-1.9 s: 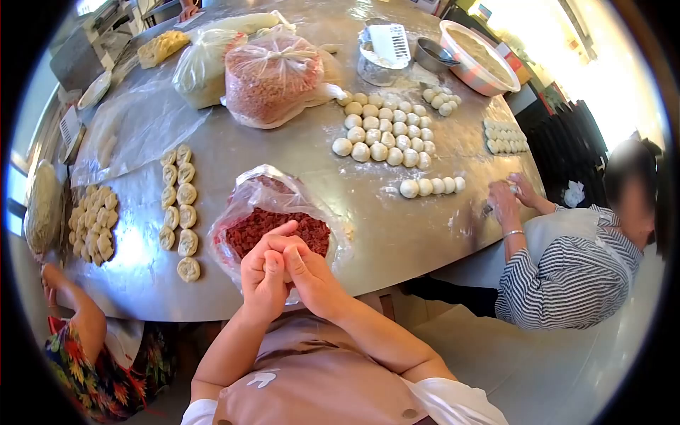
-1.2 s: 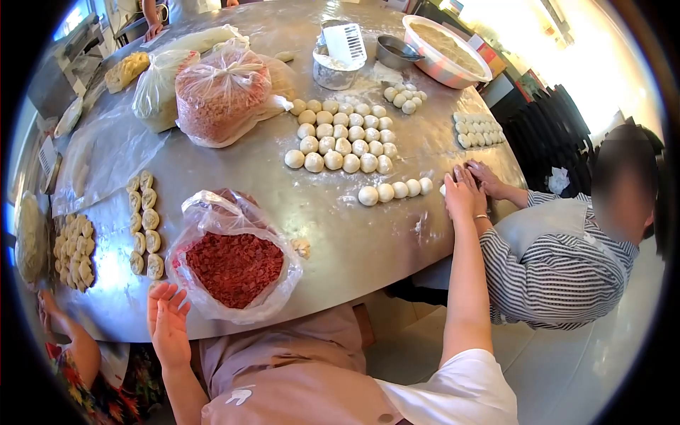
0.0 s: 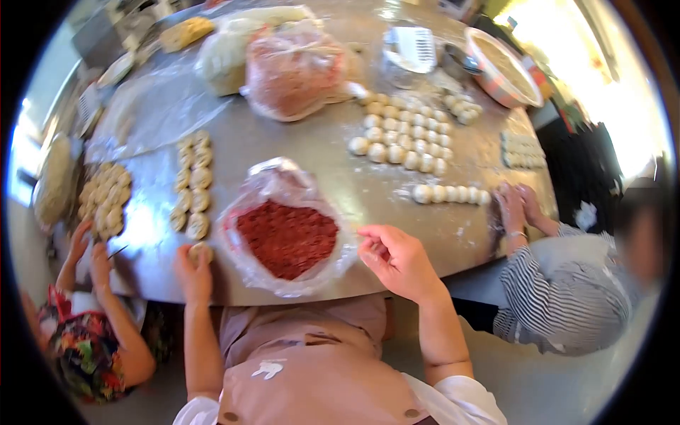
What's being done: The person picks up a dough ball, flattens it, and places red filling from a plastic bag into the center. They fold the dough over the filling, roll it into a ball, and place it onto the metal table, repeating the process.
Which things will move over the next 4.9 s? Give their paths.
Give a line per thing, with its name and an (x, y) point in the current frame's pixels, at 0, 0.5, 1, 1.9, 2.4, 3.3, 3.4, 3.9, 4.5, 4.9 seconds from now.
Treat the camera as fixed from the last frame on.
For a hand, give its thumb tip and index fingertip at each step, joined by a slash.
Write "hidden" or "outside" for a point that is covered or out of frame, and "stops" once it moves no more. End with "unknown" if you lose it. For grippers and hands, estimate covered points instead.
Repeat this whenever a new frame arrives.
round filled dough piece: (201, 253) (193, 256) (278, 237) (272, 225) (281, 239) (296, 224) (287, 226) (280, 237) (285, 248) (294, 235)
left hand: (202, 249)/(194, 249) (173, 246)/(186, 240) (260, 224)/(271, 222) (264, 224)/(266, 215) (275, 233)/(284, 225) (267, 223)/(292, 209) (266, 224)/(290, 211) (276, 236)/(289, 218) (246, 256)/(265, 202) (270, 240)/(289, 206)
right hand: (362, 251)/(365, 231) (280, 245)/(288, 208) (295, 226)/(294, 215) (296, 232)/(291, 213) (257, 262)/(274, 216) (300, 210)/(287, 204) (289, 218)/(279, 205) (271, 229)/(267, 222) (284, 216)/(274, 230) (284, 197)/(299, 164)

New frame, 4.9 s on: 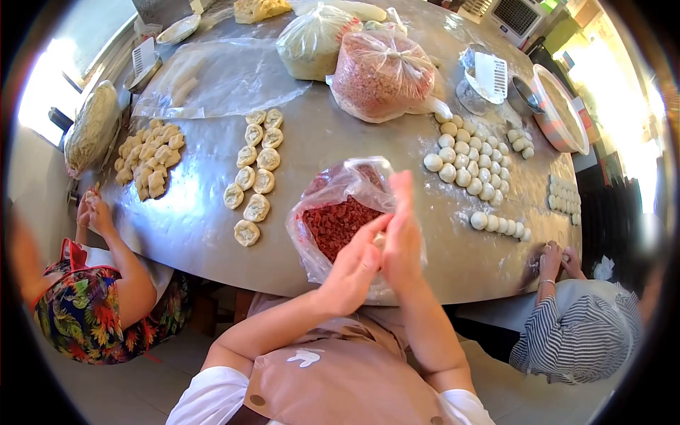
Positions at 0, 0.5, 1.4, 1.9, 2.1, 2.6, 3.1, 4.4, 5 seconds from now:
round filled dough piece: (380, 242) (340, 237) (342, 242) (358, 247) (374, 256) (518, 255) (518, 238) (523, 233) (518, 245)
left hand: (375, 249)/(385, 214) (323, 202)/(350, 225) (321, 216)/(359, 226) (365, 237)/(381, 235) (382, 243)/(395, 240) (330, 246)/(343, 230) (326, 249)/(338, 241) (226, 242)/(204, 234) (232, 223)/(220, 220)
right hand: (399, 210)/(404, 176) (372, 240)/(397, 193) (365, 240)/(348, 216) (383, 240)/(353, 240) (387, 246)/(369, 239) (527, 247)/(518, 258) (524, 231)/(519, 246) (518, 233)/(530, 233) (320, 242)/(325, 212)

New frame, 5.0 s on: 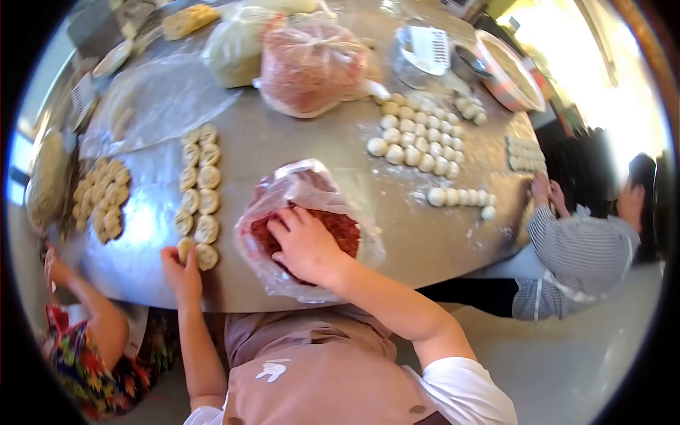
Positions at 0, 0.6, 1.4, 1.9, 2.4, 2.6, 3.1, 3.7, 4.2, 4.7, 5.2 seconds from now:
round filled dough piece: (187, 250) (288, 258) (300, 244) (301, 247) (306, 258) (307, 257) (308, 251) (312, 259) (327, 262) (327, 271) (307, 267)
left hand: (191, 249)/(180, 249) (288, 248)/(299, 237) (303, 234)/(314, 226) (297, 235)/(309, 226) (317, 255)/(322, 233) (306, 244)/(319, 222) (316, 247)/(326, 227) (316, 269)/(324, 225) (354, 320)/(327, 231) (336, 305)/(335, 246) (318, 269)/(316, 260)
right hand: (278, 253)/(276, 222) (330, 243)/(330, 240) (311, 252)/(304, 230) (317, 256)/(320, 217) (294, 281)/(299, 234) (314, 258)/(306, 233) (315, 242)/(309, 233) (314, 240)/(300, 226) (302, 264)/(332, 198) (311, 236)/(325, 189) (308, 272)/(311, 258)

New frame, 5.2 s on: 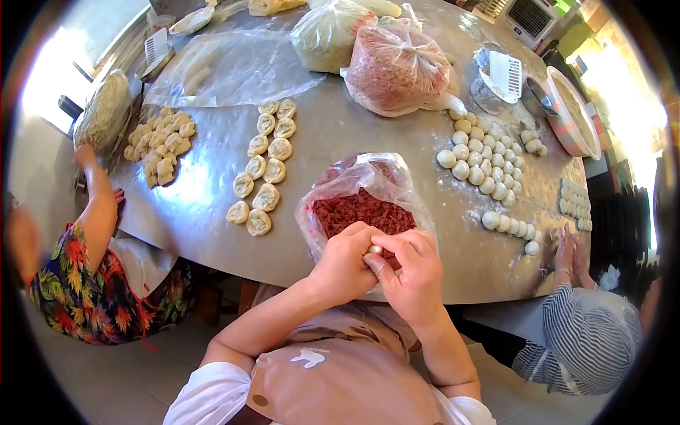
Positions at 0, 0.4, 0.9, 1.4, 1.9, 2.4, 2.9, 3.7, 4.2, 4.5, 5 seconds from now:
round filled dough piece: (371, 252) (377, 276) (359, 264) (376, 235) (379, 242) (520, 257) (433, 261) (388, 264) (418, 258) (519, 251) (523, 243)
left hand: (378, 258)/(379, 248) (400, 280)/(407, 262) (348, 202)/(355, 247) (326, 197)/(372, 200) (396, 233)/(403, 226) (364, 226)/(375, 217) (455, 283)/(457, 217) (393, 241)/(412, 240) (417, 250)/(433, 233) (361, 229)/(374, 223) (321, 237)/(333, 229)
right hand: (372, 256)/(381, 242) (481, 230)/(485, 225) (447, 242)/(451, 230) (382, 236)/(377, 219) (409, 226)/(373, 232) (537, 251)/(520, 252) (466, 237)/(422, 254) (419, 256)/(376, 251) (425, 260)/(418, 244) (514, 251)/(527, 245) (518, 248)/(530, 239)

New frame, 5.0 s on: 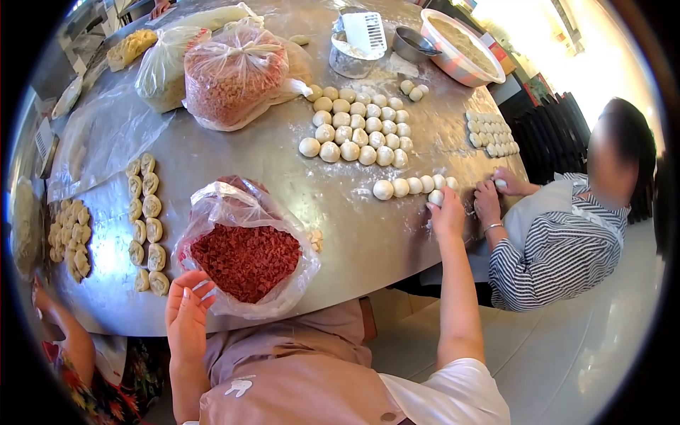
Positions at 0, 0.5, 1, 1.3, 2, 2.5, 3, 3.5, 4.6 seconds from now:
round filled dough piece: (142, 280) (142, 280) (143, 280) (136, 294) (228, 264) (228, 268) (228, 262) (239, 275) (233, 278)
left hand: (185, 288)/(194, 275) (149, 290)/(152, 276) (150, 279)/(138, 279) (140, 290)/(132, 282) (223, 250)/(232, 242) (222, 248)/(235, 236) (223, 251)/(231, 242) (238, 264)/(248, 251) (219, 276)/(233, 260)
right hand: (432, 206)/(442, 191) (430, 206)/(443, 184) (247, 294)/(239, 269) (228, 272)/(220, 233) (251, 247)/(249, 235) (236, 268)/(226, 248) (251, 258)/(247, 246) (231, 297)/(232, 248) (252, 251)/(239, 216)

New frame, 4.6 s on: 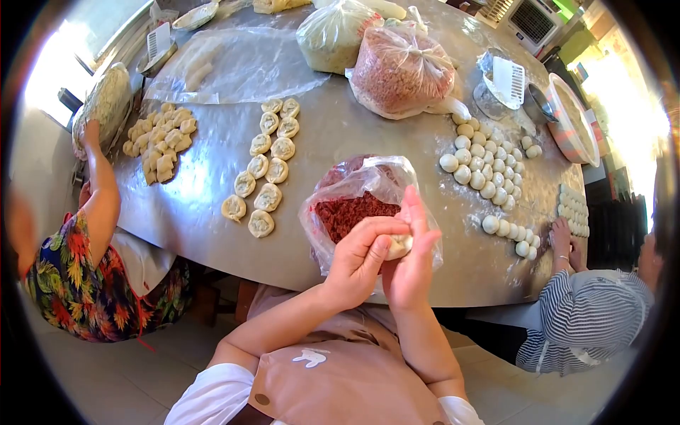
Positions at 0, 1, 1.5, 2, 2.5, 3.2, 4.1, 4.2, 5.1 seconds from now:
round filled dough piece: (397, 245) (387, 269) (378, 267) (390, 287) (376, 281) (361, 239) (519, 260) (522, 257) (520, 244)
left hand: (388, 239)/(404, 229) (388, 303)/(406, 236) (387, 274)/(394, 253) (395, 293)/(389, 290) (361, 220)/(364, 269) (375, 221)/(388, 206) (379, 228)/(382, 214) (375, 232)/(379, 217) (301, 239)/(305, 228)
right hand: (437, 228)/(412, 195) (381, 234)/(413, 182) (366, 270)/(388, 209) (419, 257)/(425, 256) (421, 255)/(427, 239) (392, 236)/(367, 224) (515, 257)/(530, 254) (515, 255)/(530, 251) (513, 249)/(532, 239)

